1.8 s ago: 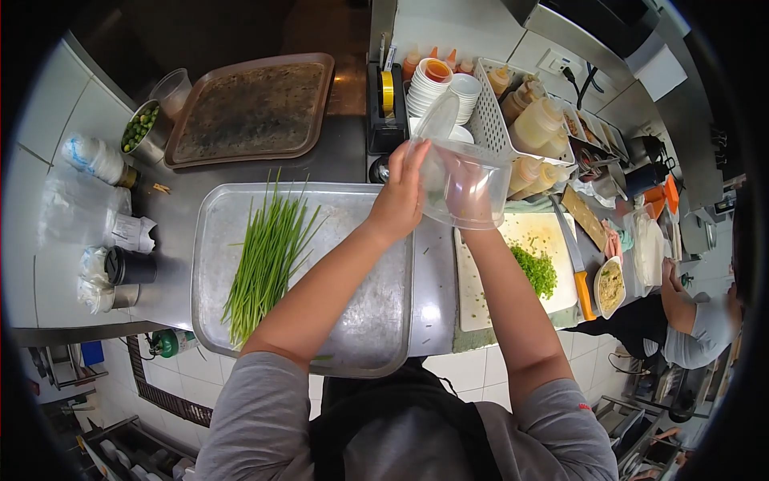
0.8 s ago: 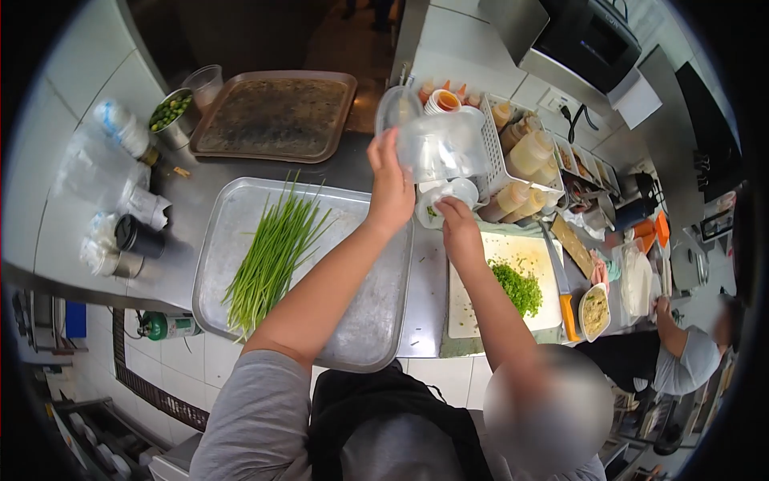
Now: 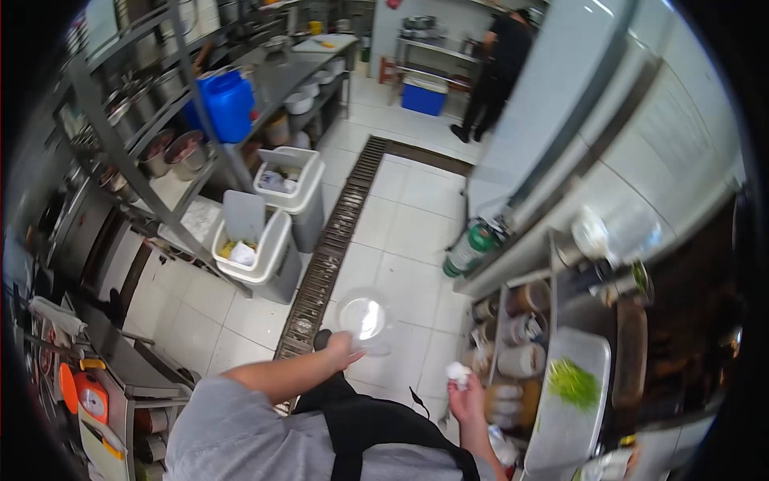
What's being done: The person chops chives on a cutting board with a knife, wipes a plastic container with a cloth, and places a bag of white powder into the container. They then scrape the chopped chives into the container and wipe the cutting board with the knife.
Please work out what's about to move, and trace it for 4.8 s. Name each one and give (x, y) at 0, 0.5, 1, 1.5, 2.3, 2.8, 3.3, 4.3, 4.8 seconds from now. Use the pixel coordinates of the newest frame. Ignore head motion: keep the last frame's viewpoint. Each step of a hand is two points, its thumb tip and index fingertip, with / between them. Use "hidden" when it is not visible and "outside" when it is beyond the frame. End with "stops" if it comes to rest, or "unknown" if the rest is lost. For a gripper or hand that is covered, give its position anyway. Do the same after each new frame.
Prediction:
clear round plastic container: (364, 320) (256, 224) (277, 144) (285, 92) (272, 77) stops
clear round plastic lid: (367, 325) (257, 237) (306, 145) (307, 81) (285, 76) stops
left hand: (353, 331)/(354, 328) (246, 236)/(247, 237) (269, 154)/(273, 153) (275, 99)/(273, 105) (260, 112)/(261, 116) (287, 86)/(284, 89) (307, 97)/(303, 101) (297, 101)/(296, 103) (302, 103)/(301, 105)
right hand: (467, 373)/(465, 364) (278, 168)/(285, 174) (312, 126)/(309, 129) (312, 72)/(310, 68) (282, 10)/(277, 7) outside (216, 2)/(212, 6) outside/(222, 1) (219, 16)/(217, 19)

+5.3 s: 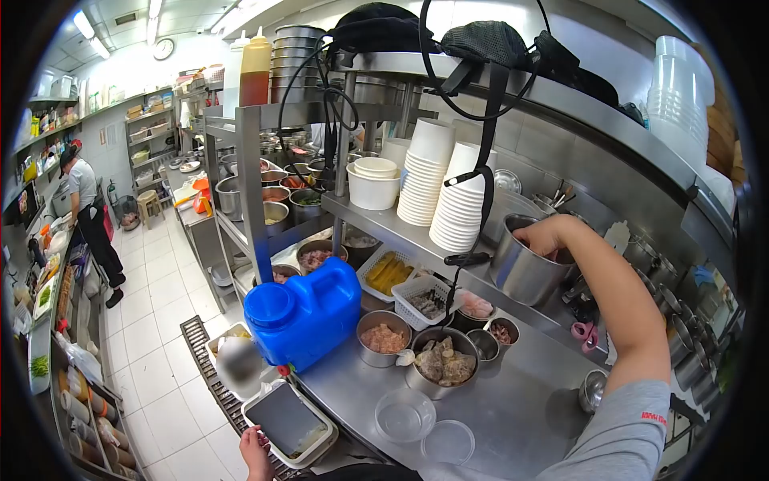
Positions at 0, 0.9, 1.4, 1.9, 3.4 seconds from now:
clear round plastic container: (405, 416) (401, 417) (341, 417) (152, 441) (171, 249)
clear round plastic lid: (447, 444) (446, 444) hidden hidden (165, 239)
left hand: (251, 425)/(258, 426) (381, 453)/(376, 418) (287, 431)/(293, 427) (124, 434)/(131, 437) (111, 235)/(111, 236)
right hand: (521, 264)/(515, 254) (459, 453)/(470, 439) outside/(428, 473) (302, 442)/(311, 442) (162, 233)/(164, 237)

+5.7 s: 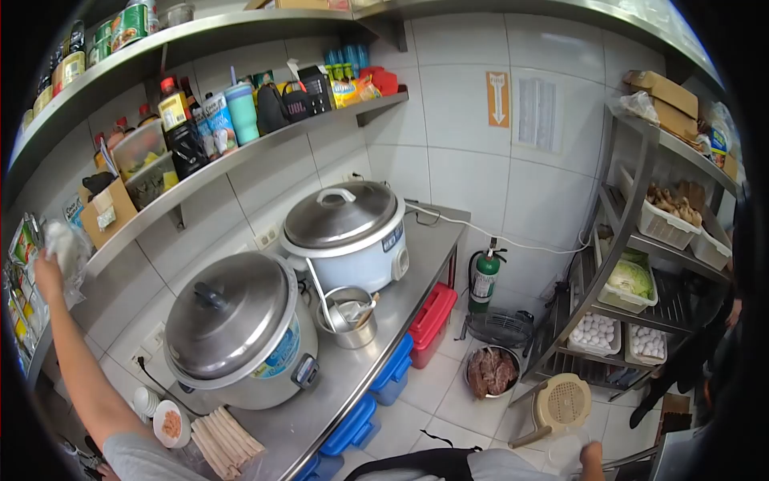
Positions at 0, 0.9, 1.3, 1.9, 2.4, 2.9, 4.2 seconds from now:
clear round plastic container: (565, 455) outside outside hidden hidden hidden hidden
right hand: (584, 443)/(587, 444) outside unknown

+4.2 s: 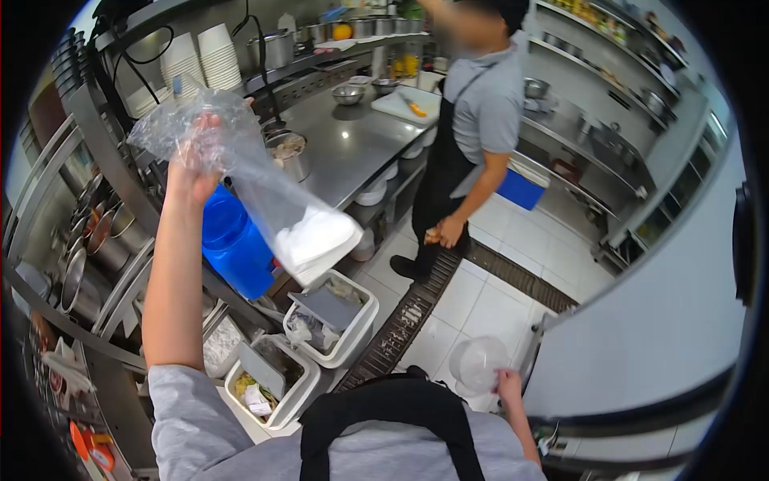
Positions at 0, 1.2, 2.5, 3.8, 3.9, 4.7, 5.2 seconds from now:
clear round plastic container: (479, 363) (310, 170) stops
clear round plastic lid: (484, 361) (341, 167) stops
clear plastic bag of white napkins: (264, 192) (275, 163) (297, 184) (306, 187) (307, 177) outside (322, 29)
white paper napkin: hidden hidden hidden hidden hidden (406, 105) (359, 126)
left hand: (201, 120)/(210, 113) (280, 161)/(261, 156) (345, 148)/(333, 133) (297, 207)/(284, 185) (290, 198)/(287, 186) (277, 11)/(276, 5) (323, 85)/(308, 72)
right hand: (499, 368)/(491, 370) (338, 137)/(334, 131) (276, 197)/(265, 201) (331, 165)/(327, 165) (340, 146)/(333, 146) (410, 99)/(406, 98) (360, 115)/(356, 120)

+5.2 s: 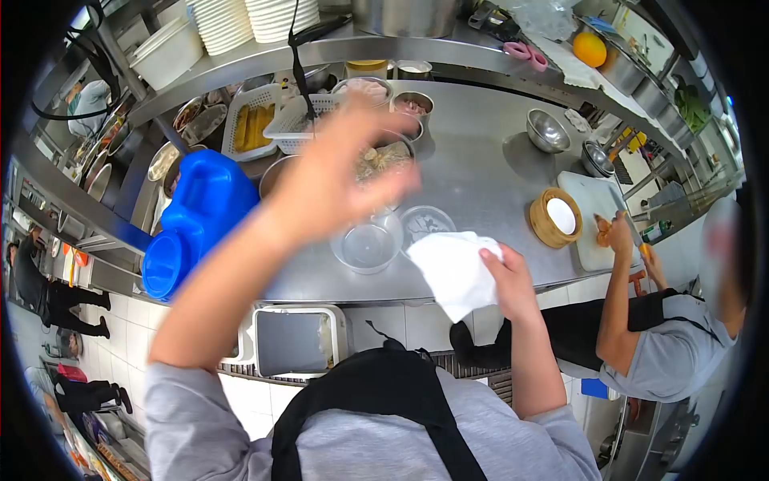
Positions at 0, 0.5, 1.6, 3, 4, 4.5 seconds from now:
clear round plastic container: (367, 240) (367, 240) (367, 240) (348, 238) outside outside
clear round plastic lid: (425, 228) (425, 228) (425, 228) (425, 228) (204, 465) (154, 450)
white paper napkin: (455, 271) (366, 240) (361, 250) (350, 245) outside outside
left hand: (408, 177)/(400, 104) (345, 227)/(348, 216) (347, 249)/(345, 250) (321, 247)/(313, 224) outside outside
right hand: (483, 247)/(473, 243) (382, 224)/(380, 219) (361, 239)/(359, 235) (414, 280)/(415, 246) (185, 467)/(184, 466) (141, 446)/(140, 444)

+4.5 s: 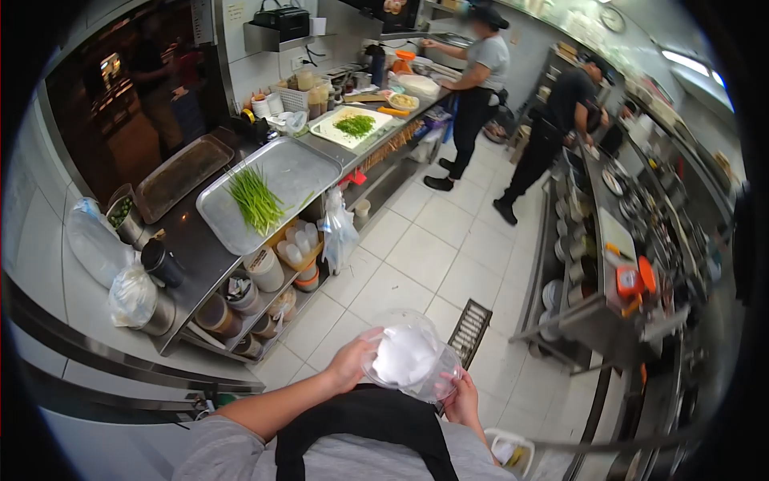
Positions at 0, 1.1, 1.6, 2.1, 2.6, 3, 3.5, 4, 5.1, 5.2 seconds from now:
clear round plastic container: (402, 352) (325, 131) stops
clear round plastic lid: (433, 372) (379, 102) (356, 100) stops
white paper napkin: (404, 356) (327, 134) (323, 130) stops
pile of chopped chives: (354, 124) (354, 124) (354, 124) (355, 128) (354, 141) (355, 145) (355, 145) (355, 145) (347, 142) (349, 141)
left hand: (372, 341)/(383, 330) (312, 136)/(303, 141) (366, 125)/(355, 120) (353, 116)/(340, 110) (337, 125)/(333, 122) (341, 110)/(339, 108) (352, 103)/(349, 102) (345, 120)/(346, 119) (350, 115)/(337, 112) (347, 112)/(339, 111)
right hand: (455, 374)/(454, 362) (393, 96)/(391, 97) (369, 117)/(364, 107) (355, 109)/(351, 107) (347, 112)/(346, 111) (349, 104)/(348, 103) (356, 101)/(355, 100) (361, 102)/(356, 101) (351, 115)/(350, 107) (348, 112)/(345, 110)

